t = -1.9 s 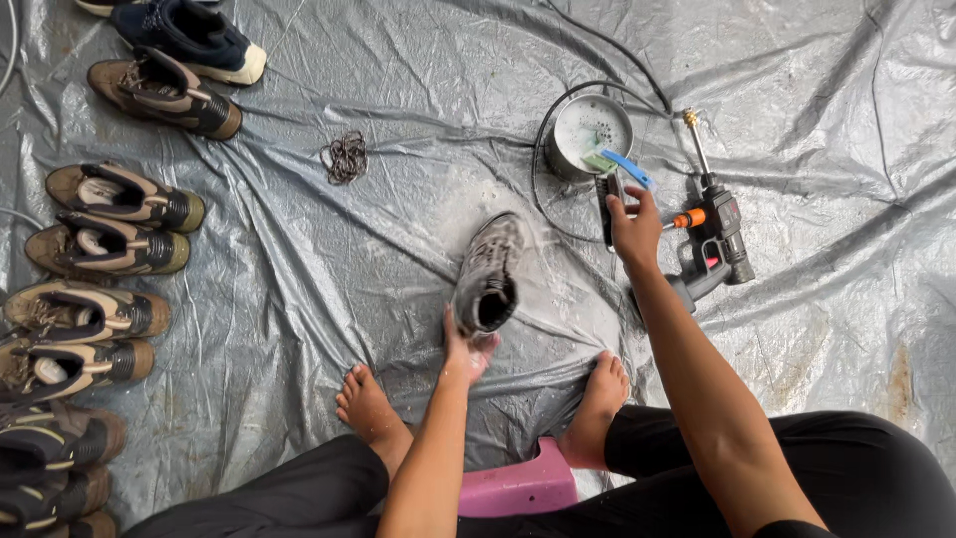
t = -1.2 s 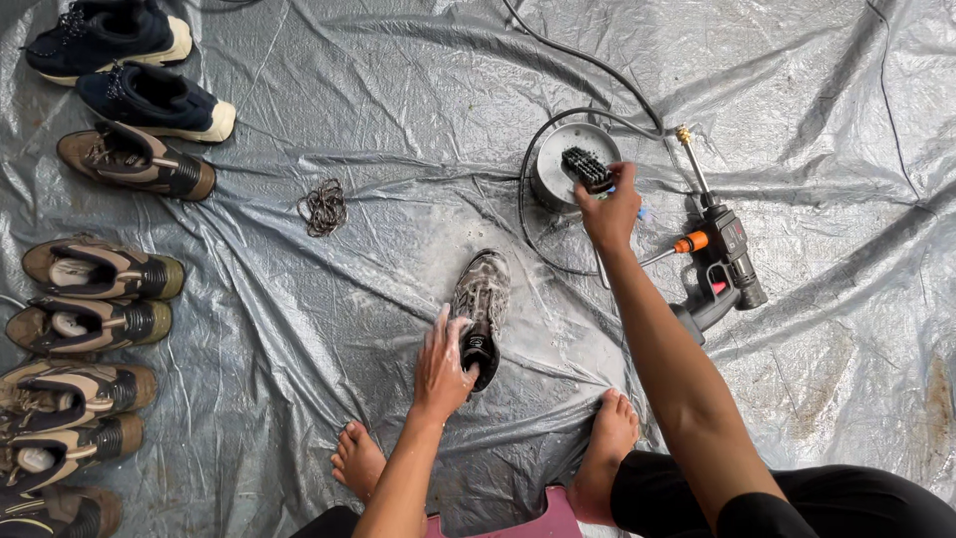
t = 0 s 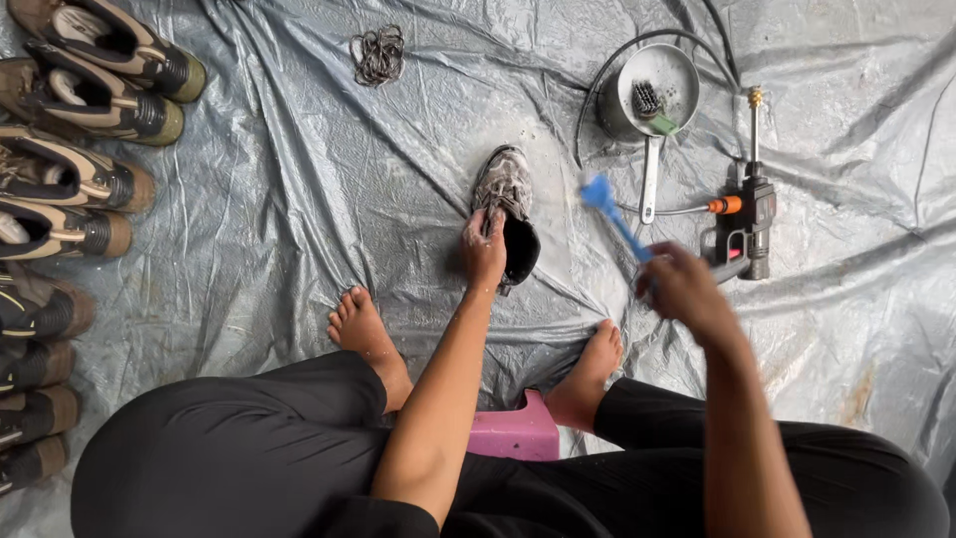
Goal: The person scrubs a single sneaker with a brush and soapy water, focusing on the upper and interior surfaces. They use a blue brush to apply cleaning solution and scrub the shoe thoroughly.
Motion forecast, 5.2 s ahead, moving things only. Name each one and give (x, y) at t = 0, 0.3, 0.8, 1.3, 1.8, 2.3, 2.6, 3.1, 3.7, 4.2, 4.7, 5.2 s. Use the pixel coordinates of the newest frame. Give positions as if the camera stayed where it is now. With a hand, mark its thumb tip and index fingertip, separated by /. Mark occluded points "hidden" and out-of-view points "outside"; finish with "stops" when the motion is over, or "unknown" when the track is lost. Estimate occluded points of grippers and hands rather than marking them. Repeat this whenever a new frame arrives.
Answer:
soapy sneaker: (506, 214) (502, 229) (498, 229) (498, 225) (500, 235) stops
blue long-handled brush: (617, 220) (546, 279) (523, 296) (525, 295) (504, 281) (507, 285) (499, 291) (505, 311) (500, 290) (506, 316) (503, 305) (493, 276)
left hand: (504, 215)/(500, 218) (500, 216)/(495, 232) (499, 254)/(490, 243) (492, 248)/(494, 238) (483, 252)/(481, 250) (473, 259)/(473, 261) (458, 255)/(466, 261) (468, 260)/(480, 262) (465, 262)/(482, 262) (454, 263)/(474, 265) (460, 269)/(477, 274) (462, 262)/(476, 268)
right hand: (659, 272)/(651, 269) (566, 326)/(563, 323) (550, 331)/(544, 323) (564, 322)/(549, 338) (526, 306)/(514, 324) (515, 311)/(507, 331) (508, 312)/(506, 326) (528, 319)/(530, 329) (519, 312)/(525, 322) (538, 326)/(544, 335) (532, 320)/(541, 332) (514, 303)/(521, 314)

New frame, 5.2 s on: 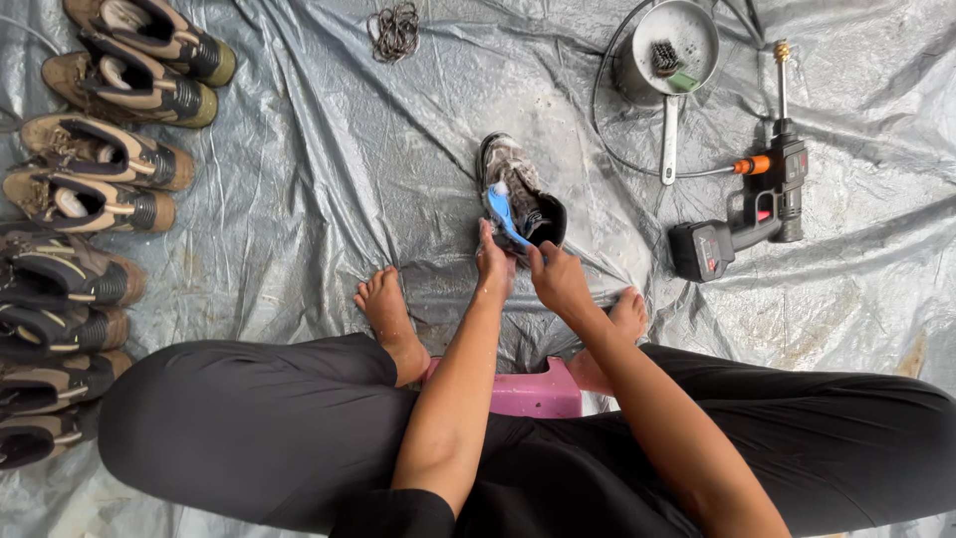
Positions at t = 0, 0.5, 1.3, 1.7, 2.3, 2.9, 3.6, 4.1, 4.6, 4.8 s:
blue long-handled brush: (508, 223) (526, 238) (534, 223) (536, 218) (526, 199) (540, 225) (548, 242) (516, 225) (552, 249) (541, 236)
right hand: (532, 254)/(540, 266) (548, 263)/(549, 286) (561, 236)/(570, 260) (568, 243)/(579, 268) (544, 230)/(556, 253) (570, 245)/(581, 269) (581, 265)/(600, 286) (560, 247)/(586, 265) (591, 257)/(619, 278) (582, 252)/(614, 269)

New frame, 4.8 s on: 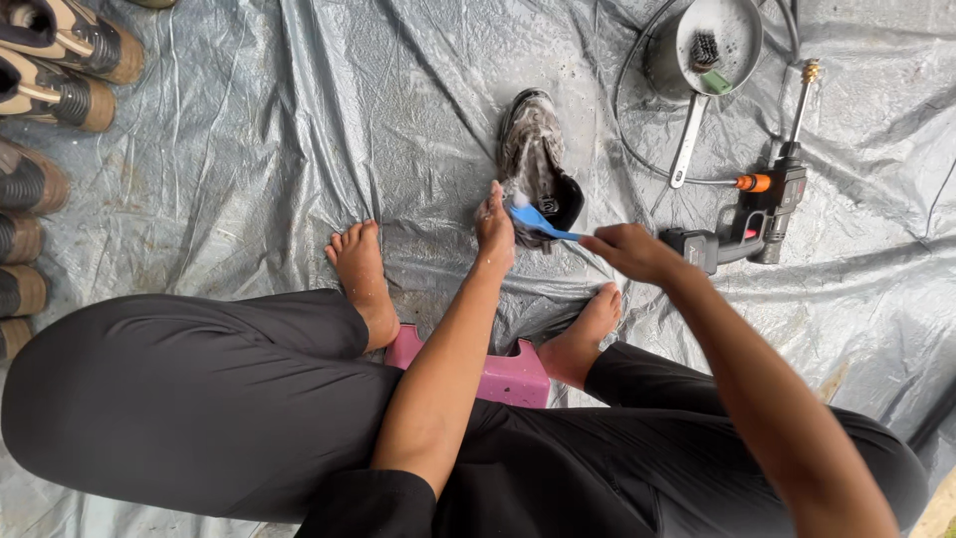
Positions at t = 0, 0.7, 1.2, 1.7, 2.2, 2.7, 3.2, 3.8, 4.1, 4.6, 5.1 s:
soapy sneaker: (535, 166) (540, 162) (545, 167) (520, 184) (523, 195) (522, 173) (523, 172) (523, 147) (537, 148) (541, 147) (528, 153)
blue long-handled brush: (544, 224) (782, 90) (756, 88) (620, 210) (594, 198) (592, 174) (649, 178) (563, 206) (575, 198) (559, 188) (527, 201)
left hand: (496, 188)/(507, 196) (553, 230)/(553, 193) (567, 177)/(584, 150) (582, 183)/(566, 180) (574, 165)/(568, 169) (561, 144)/(553, 157) (569, 149)/(561, 161) (595, 158)/(577, 157) (563, 141)/(549, 154) (549, 117)/(518, 129) (544, 120)/(529, 110)
right hand: (584, 250)/(611, 272) (781, 129)/(789, 128) (769, 132)/(769, 119) (657, 251)/(646, 236) (625, 238)/(626, 236) (612, 230)/(612, 218) (648, 238)/(652, 225) (591, 249)/(588, 238) (598, 235)/(596, 227) (570, 226)/(568, 218) (541, 228)/(539, 216)

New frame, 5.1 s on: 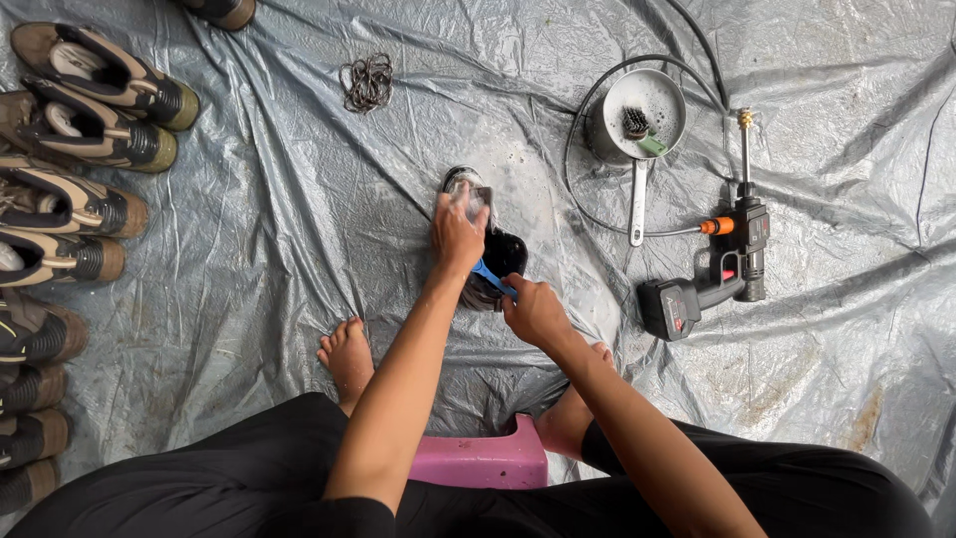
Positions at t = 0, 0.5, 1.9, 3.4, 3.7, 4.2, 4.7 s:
soapy sneaker: (478, 239) (472, 234) (475, 223) (483, 217) (484, 216) (482, 222) (487, 241)
blue long-handled brush: (491, 278) (616, 183) (510, 295) (513, 268) (511, 262) (510, 284) (502, 317)
left hand: (486, 209)/(472, 201) (483, 226)/(454, 241) (502, 218)/(453, 202) (514, 265)/(476, 218) (469, 244)/(478, 224) (466, 276)/(495, 208) (487, 256)/(498, 225)
right hand: (507, 301)/(505, 290) (662, 209)/(648, 201) (538, 311)/(535, 308) (524, 297)/(525, 293) (528, 296)/(529, 290) (532, 314)/(532, 309) (528, 345)/(534, 340)

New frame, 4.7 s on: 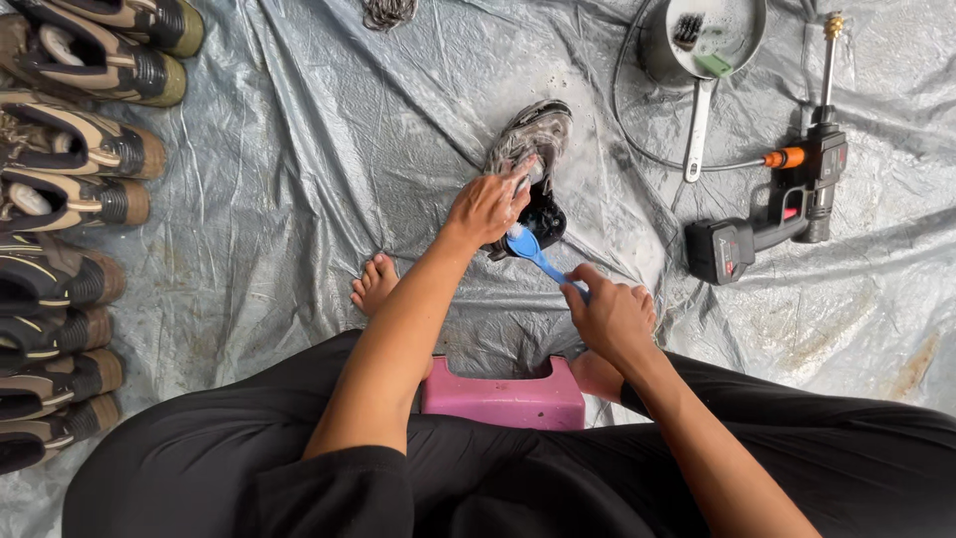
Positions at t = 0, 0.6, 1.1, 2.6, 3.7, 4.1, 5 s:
soapy sneaker: (524, 176) (536, 179) (527, 168) (538, 174) (525, 171) (524, 132) (523, 135)
blue long-handled brush: (539, 259) (555, 256) (549, 215) (560, 205) (544, 234) (543, 215) (563, 203)
left hand: (525, 193)/(536, 158) (543, 200)/(560, 179) (526, 187)/(545, 166) (541, 194)/(556, 181) (520, 192)/(537, 166) (538, 160)/(552, 129) (540, 169)/(543, 132)
right hand: (569, 288)/(574, 283) (576, 284)/(579, 280) (575, 245)/(577, 243) (581, 235)/(584, 234) (578, 253)/(583, 262) (560, 225)/(565, 226) (589, 211)/(598, 214)

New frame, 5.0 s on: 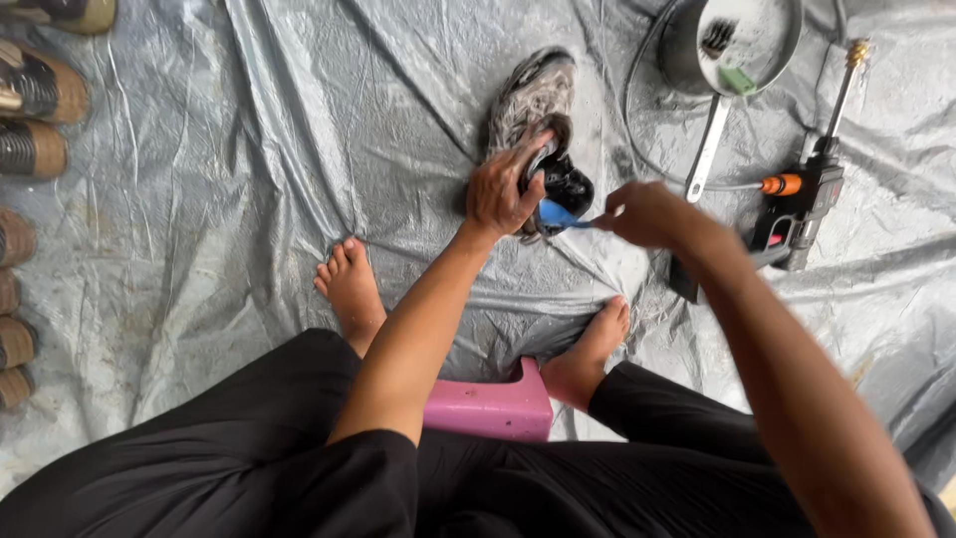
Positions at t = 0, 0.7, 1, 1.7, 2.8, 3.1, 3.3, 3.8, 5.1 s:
blue long-handled brush: (566, 218) (576, 221) (568, 218) (577, 223) (566, 224) (587, 211) (584, 214) (624, 209) (577, 222)
left hand: (549, 183)/(557, 141) (556, 195)/(569, 143) (561, 200)/(573, 145) (568, 201)/(581, 148) (563, 201)/(579, 148) (558, 195)/(574, 142) (558, 195)/(573, 144) (556, 192)/(571, 139) (544, 178)/(559, 129)
right hand: (593, 233)/(601, 234) (613, 248)/(616, 250) (588, 241)/(593, 247) (598, 246)/(600, 245) (582, 244)/(584, 244) (614, 237)/(618, 235) (615, 236)/(617, 236) (651, 227)/(654, 226) (610, 245)/(608, 258)

